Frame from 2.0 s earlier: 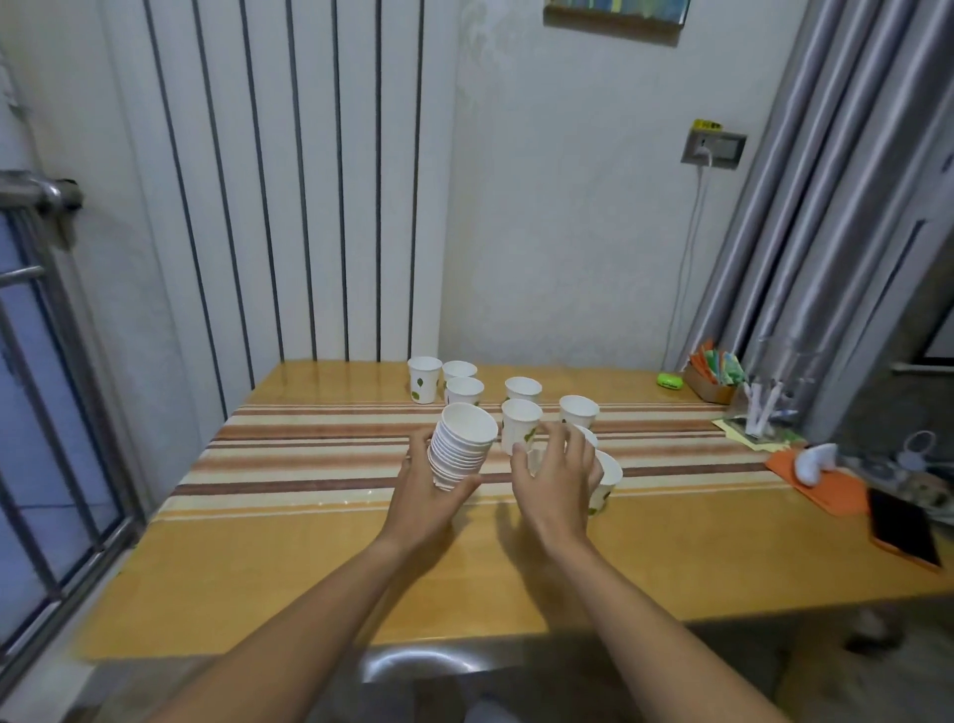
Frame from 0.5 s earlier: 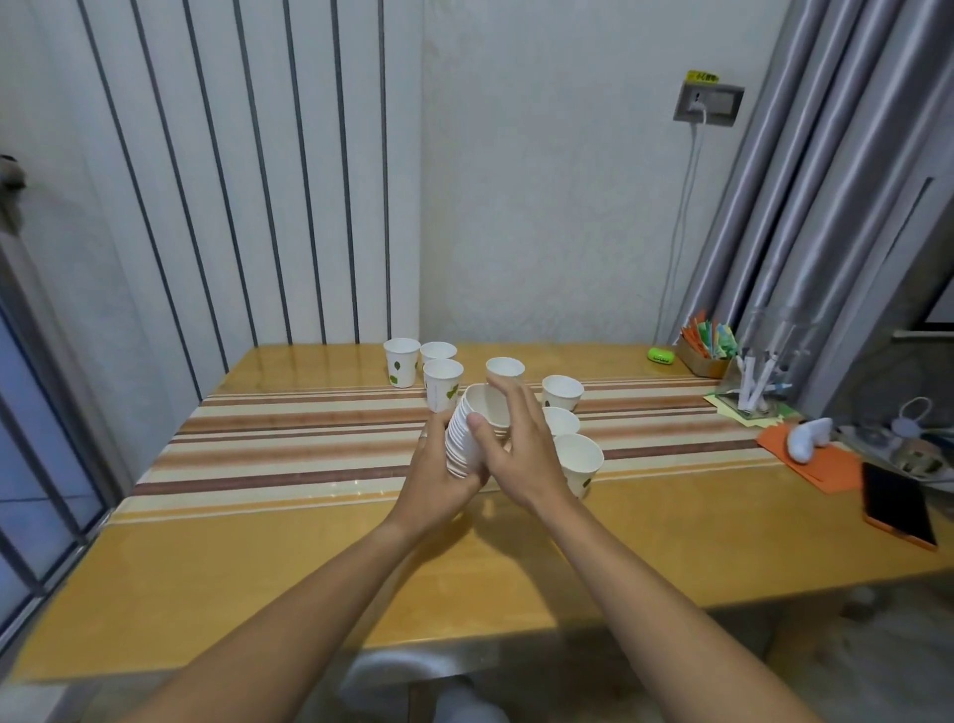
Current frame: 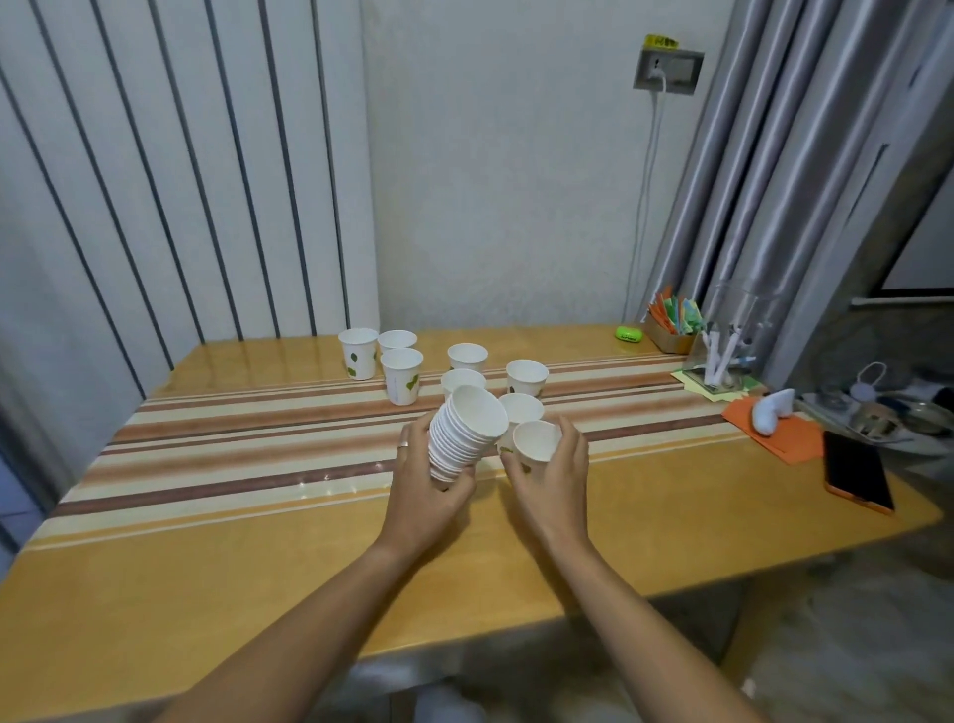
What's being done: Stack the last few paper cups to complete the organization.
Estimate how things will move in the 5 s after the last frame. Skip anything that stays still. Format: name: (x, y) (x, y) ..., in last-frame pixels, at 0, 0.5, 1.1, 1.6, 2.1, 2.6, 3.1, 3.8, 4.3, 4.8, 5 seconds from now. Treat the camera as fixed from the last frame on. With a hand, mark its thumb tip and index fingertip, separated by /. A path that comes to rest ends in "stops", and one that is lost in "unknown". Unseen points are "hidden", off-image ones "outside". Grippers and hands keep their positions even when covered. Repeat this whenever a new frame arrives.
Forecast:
stack of nested white paper cups: (464, 434) (458, 421) (453, 422) (428, 426) (430, 421) (417, 417) (402, 409) (394, 382) (376, 387) (371, 381) (367, 379)
white paper cup with green leaves: (535, 446) (556, 400) (483, 394) hidden hidden hidden hidden hidden hidden hidden hidden
white paper cup with green leaves: (519, 413) (519, 413) (519, 413) (510, 413) (511, 410) (463, 357) (418, 380) hidden hidden hidden hidden
white paper cup with green leaves: (461, 382) (461, 382) (461, 382) (461, 382) (461, 382) (461, 382) (461, 382) (459, 389) (441, 343) (393, 357) (389, 354)
left hand: (471, 468)/(445, 418) (462, 456)/(444, 402) (464, 455)/(446, 384) (444, 457)/(421, 392) (438, 454)/(420, 395) (436, 447)/(412, 387) (422, 431)/(397, 379) (408, 407)/(384, 358) (382, 414)/(367, 362) (384, 406)/(363, 358) (380, 404)/(356, 355)
right hand: (506, 453)/(550, 420) (538, 405)/(577, 380) (475, 404)/(489, 374) (497, 410)/(522, 385) (497, 417)/(534, 391) (460, 369)/(494, 336) (425, 388)/(427, 377) (443, 394)/(476, 371) (441, 349)/(466, 330) (392, 362)/(400, 344) (387, 356)/(391, 344)

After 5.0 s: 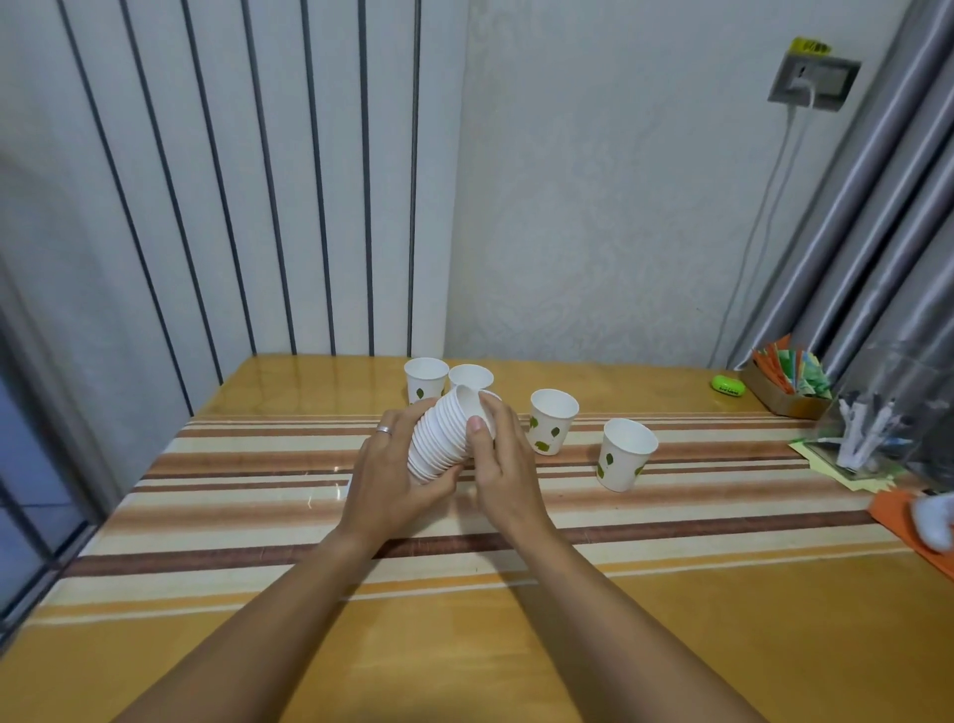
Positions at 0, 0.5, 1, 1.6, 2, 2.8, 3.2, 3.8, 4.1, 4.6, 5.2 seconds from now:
stack of nested white paper cups: (444, 435) (425, 413) (430, 419) (400, 433) (391, 428) (397, 401) (410, 411) (397, 404) (389, 395) (386, 387) (392, 402)
white paper cup with green leaves: (479, 417) (478, 417) (485, 398) (461, 380) (418, 398) hidden hidden hidden hidden hidden hidden
white paper cup with green leaves: (471, 377) (471, 377) (471, 377) (471, 377) (471, 377) (469, 389) (466, 364) (420, 372) hidden hidden hidden
white paper cup with green leaves: (425, 379) (425, 379) (425, 379) (425, 379) (425, 379) (425, 379) (425, 379) (425, 379) (425, 379) (431, 380) (451, 335)
left hand: (458, 469)/(433, 404) (438, 444)/(411, 386) (440, 453)/(415, 391) (410, 464)/(389, 406) (405, 455)/(380, 399) (406, 429)/(377, 380) (419, 443)/(392, 385) (412, 432)/(381, 381) (401, 422)/(366, 375) (394, 412)/(362, 372) (406, 438)/(373, 385)
right hand: (478, 416)/(476, 395) (469, 417)/(508, 387) (467, 417)/(491, 376) (470, 385)/(490, 359) (412, 408)/(420, 384) (466, 408)/(465, 404) (481, 370)/(481, 374) (438, 383)/(428, 392) (440, 381)/(446, 356) (428, 394)/(431, 381) (477, 342)/(474, 345)

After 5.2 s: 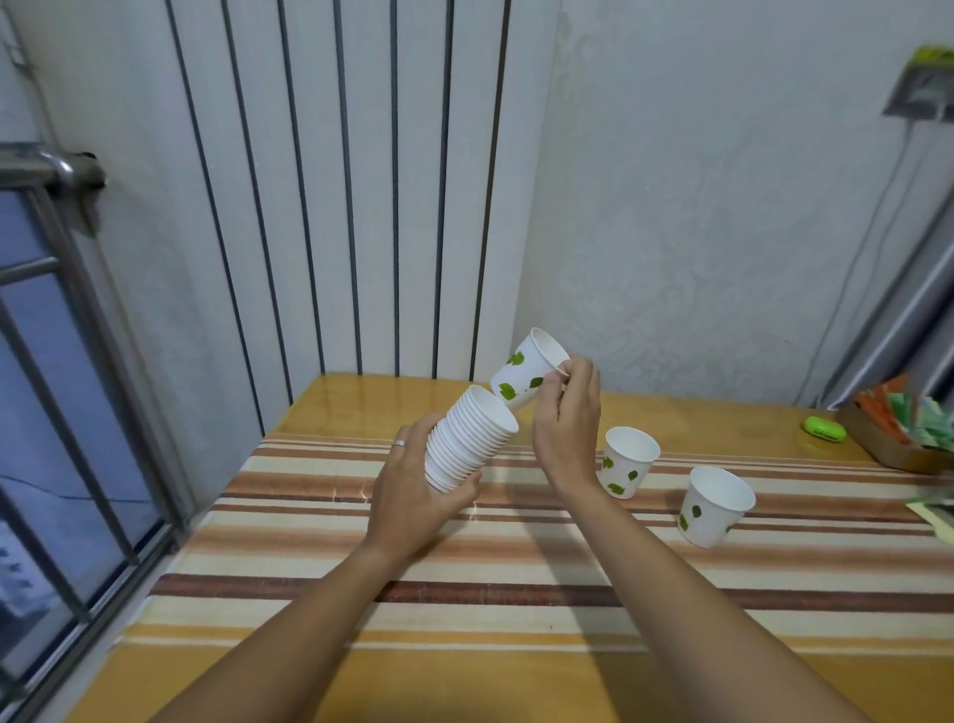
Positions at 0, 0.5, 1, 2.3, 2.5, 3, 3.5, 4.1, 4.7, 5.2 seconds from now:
stack of nested white paper cups: (467, 438) (470, 454) (510, 456) (493, 465) (502, 467) (509, 457) (571, 468) (561, 464) (502, 464) (493, 479)
white paper cup with green leaves: (528, 368) (511, 403) (547, 435) hidden hidden hidden hidden hidden hidden hidden
white paper cup with green leaves: (626, 462) (626, 462) (626, 462) (564, 411) (535, 425) (532, 414) hidden hidden hidden hidden
white paper cup with green leaves: (714, 505) (714, 505) (714, 505) (714, 505) (714, 505) (714, 505) (698, 478) (647, 449) (573, 399) (526, 398)
left hand: (480, 478)/(447, 418) (494, 484)/(454, 425) (535, 491)/(487, 436) (500, 510)/(470, 440) (509, 515)/(479, 443) (532, 501)/(489, 442) (590, 515)/(545, 449) (575, 513)/(535, 449) (515, 512)/(482, 449) (514, 518)/(483, 452)
right hand: (557, 379)/(555, 382) (536, 408)/(531, 407) (552, 434)/(547, 408) (616, 420)/(608, 422) (576, 431)/(566, 436) (566, 443)/(546, 433) (700, 492)/(704, 476) (677, 459)/(676, 461) (618, 400)/(610, 403) (558, 404)/(552, 404)

